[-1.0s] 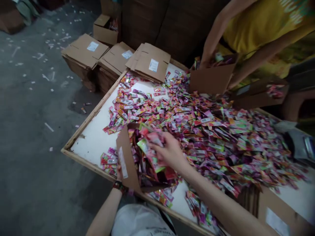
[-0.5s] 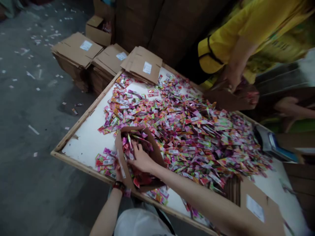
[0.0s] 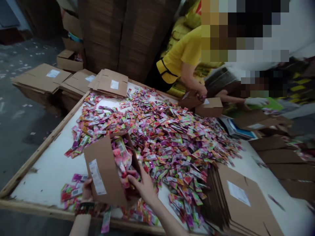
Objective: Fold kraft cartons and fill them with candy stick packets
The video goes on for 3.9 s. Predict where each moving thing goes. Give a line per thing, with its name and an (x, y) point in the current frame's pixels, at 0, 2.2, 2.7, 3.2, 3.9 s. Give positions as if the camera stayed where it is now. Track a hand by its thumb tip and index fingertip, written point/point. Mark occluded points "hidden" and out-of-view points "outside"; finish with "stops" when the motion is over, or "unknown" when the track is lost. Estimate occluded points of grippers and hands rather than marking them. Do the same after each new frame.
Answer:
open kraft carton with candy packets: (112, 170) hidden (274, 147) hidden hidden
kraft carton with white label: (244, 200) (279, 193) outside outside outside
left hand: (92, 179)/(94, 175) (252, 207)/(230, 192) outside outside outside/(154, 207)

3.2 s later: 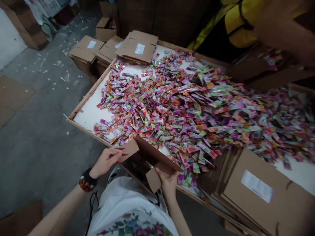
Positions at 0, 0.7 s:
kraft carton with white label: (148, 164) (141, 157)
left hand: (123, 151)/(126, 157) (133, 168)/(144, 144)
right hand: (159, 168)/(175, 161) (147, 179)/(142, 157)

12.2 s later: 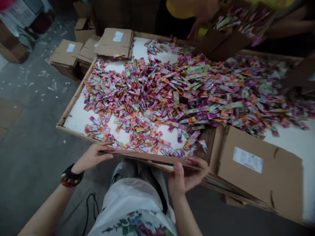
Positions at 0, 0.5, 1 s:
kraft carton with white label: (153, 160) (163, 163) (158, 151)
left hand: (113, 154)/(115, 150) (130, 142)/(128, 146) (140, 132)/(141, 131)
right hand: (173, 164)/(183, 155) (182, 175)/(193, 161) (163, 152)/(180, 141)

